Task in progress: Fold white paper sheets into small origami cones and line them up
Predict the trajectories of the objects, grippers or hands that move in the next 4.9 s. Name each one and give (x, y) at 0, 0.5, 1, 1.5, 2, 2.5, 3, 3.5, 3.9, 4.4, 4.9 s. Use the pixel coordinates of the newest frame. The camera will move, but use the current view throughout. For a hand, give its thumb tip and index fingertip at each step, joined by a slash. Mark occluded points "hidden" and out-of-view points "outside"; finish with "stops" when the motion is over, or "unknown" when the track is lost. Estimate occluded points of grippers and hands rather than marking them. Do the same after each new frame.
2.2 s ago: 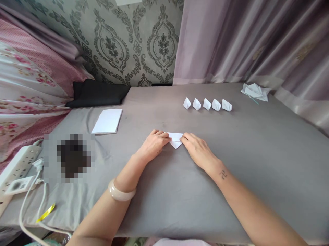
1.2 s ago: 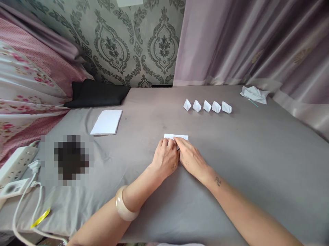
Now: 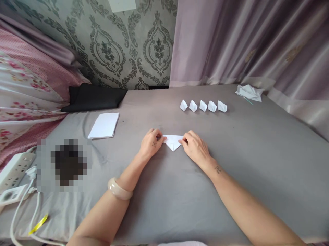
left hand: (165, 137)/(163, 137) (167, 141)/(165, 140) (173, 141)/(172, 140) (167, 138)/(168, 138) (167, 144)/(167, 146) (165, 142)/(165, 143) (165, 140)/(164, 142) (164, 138)/(162, 142) (164, 138)/(161, 142) (164, 138)/(161, 141) (163, 142)/(171, 143)
right hand: (181, 141)/(183, 140) (182, 142)/(180, 132) (180, 141)/(178, 134) (185, 137)/(180, 139) (182, 144)/(180, 146) (184, 143)/(185, 146) (183, 141)/(183, 147) (184, 141)/(186, 146) stops

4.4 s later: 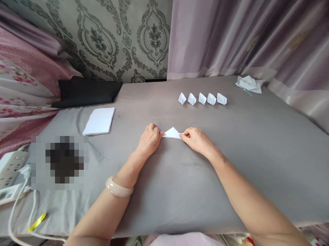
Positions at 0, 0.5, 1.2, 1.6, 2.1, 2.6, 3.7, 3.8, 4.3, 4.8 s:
white folded origami paper: (172, 133) (174, 134) (174, 133) (171, 132) (171, 133) (173, 133) (176, 129) (179, 131) (183, 134) (179, 139)
left hand: (162, 133)/(160, 136) (161, 137)/(170, 138) (163, 139)/(175, 136) (152, 141)/(164, 136) (162, 142)/(168, 130) (163, 144)/(173, 136) (171, 133)/(174, 135) (174, 135)/(176, 137) (179, 140)/(180, 141) (175, 135)/(178, 131)
right hand: (182, 135)/(186, 141) (181, 135)/(185, 140) (184, 133)/(177, 132) (169, 145)/(168, 136) (167, 144)/(167, 136) (179, 144)/(179, 139) (180, 130)/(180, 122) (183, 130)/(185, 122) (186, 131)/(188, 127) (182, 134)/(179, 132)

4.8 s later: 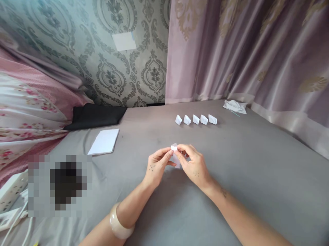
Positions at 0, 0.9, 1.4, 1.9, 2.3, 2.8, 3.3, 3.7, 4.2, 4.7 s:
white folded origami paper: (175, 156) (173, 151) (174, 154) (174, 154) (174, 154) (172, 163) (172, 165) (172, 164) (172, 167) (170, 168)
left hand: (172, 152)/(174, 149) (170, 151)/(173, 149) (172, 152)/(174, 150) (172, 153)/(175, 151) (173, 153)/(174, 149) (169, 151)/(172, 152) (170, 150)/(172, 151) (172, 153)/(172, 154) stops
right hand: (177, 152)/(175, 150) (176, 154)/(170, 149) (174, 153)/(173, 152) (175, 153)/(173, 153) (176, 153)/(172, 154) (173, 154)/(171, 160) (171, 155)/(169, 154) (172, 155)/(172, 152) (172, 153)/(172, 153) (175, 156)/(169, 155)

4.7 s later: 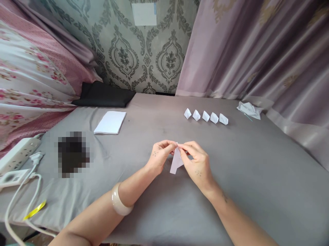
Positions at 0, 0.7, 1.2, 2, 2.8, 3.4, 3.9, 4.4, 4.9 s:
white folded origami paper: (176, 159) (172, 161) (177, 161) (180, 163) (191, 162) (185, 144) (180, 145) (183, 147) (183, 150)
left hand: (179, 145)/(178, 148) (177, 143)/(173, 148) (181, 144)/(178, 149) (182, 147)/(180, 150) (184, 156)/(191, 155) (183, 146)/(184, 146) (178, 141)/(179, 142) (180, 145)/(184, 145) (180, 145)/(182, 146)
right hand: (183, 149)/(177, 147) (181, 154)/(172, 149) (178, 148)/(174, 149) (180, 149)/(180, 153) (185, 151)/(190, 154) (187, 144)/(186, 143) (184, 148)/(180, 148) (187, 146)/(184, 146) (187, 147)/(183, 147)

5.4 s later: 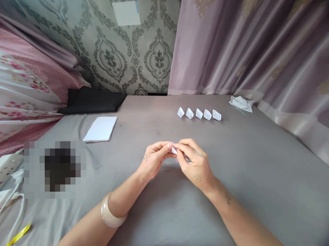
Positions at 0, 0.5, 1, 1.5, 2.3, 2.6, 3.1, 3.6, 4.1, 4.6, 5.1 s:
white folded origami paper: (174, 150) (176, 154) (177, 152) (174, 149) (173, 154) (173, 156) (175, 159) (170, 169) (171, 169) (171, 167) (179, 156)
left hand: (171, 145)/(175, 147) (173, 147)/(176, 149) (172, 146)/(174, 146) (173, 146)/(174, 148) (172, 146)/(173, 147) (173, 146)/(173, 148) (174, 148)/(176, 146) (170, 149)/(168, 155) (174, 146)/(167, 155) (172, 144)/(163, 156) (176, 151)/(176, 155)
right hand: (180, 150)/(172, 146) (185, 155)/(174, 153) (182, 155)/(173, 150) (177, 149)/(177, 152) (178, 151)/(171, 143) (176, 150)/(171, 146) (177, 147)/(174, 152) (172, 151)/(175, 160) (171, 151)/(177, 161) (173, 149)/(176, 159) (181, 142)/(181, 152)

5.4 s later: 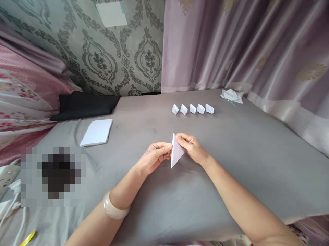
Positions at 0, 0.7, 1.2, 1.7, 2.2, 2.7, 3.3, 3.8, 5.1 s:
white folded origami paper: (176, 151) (163, 141) (168, 141) (164, 136) (164, 131) (167, 132) (169, 135) (171, 137) (168, 138)
left hand: (172, 145)/(173, 150) (163, 146)/(163, 144) (164, 145)/(164, 143) (163, 140)/(166, 129) (166, 133)/(167, 126) (167, 133)/(169, 127) (166, 137)/(171, 129) (170, 137)/(171, 128) (170, 132)/(171, 133)
right hand: (177, 137)/(178, 146) (167, 148)/(170, 136) (173, 145)/(172, 149) (169, 138)/(171, 140) (169, 135)/(169, 137) (174, 135)/(173, 137) (176, 127)/(172, 131) (175, 129)/(173, 133) (171, 133)/(168, 135)

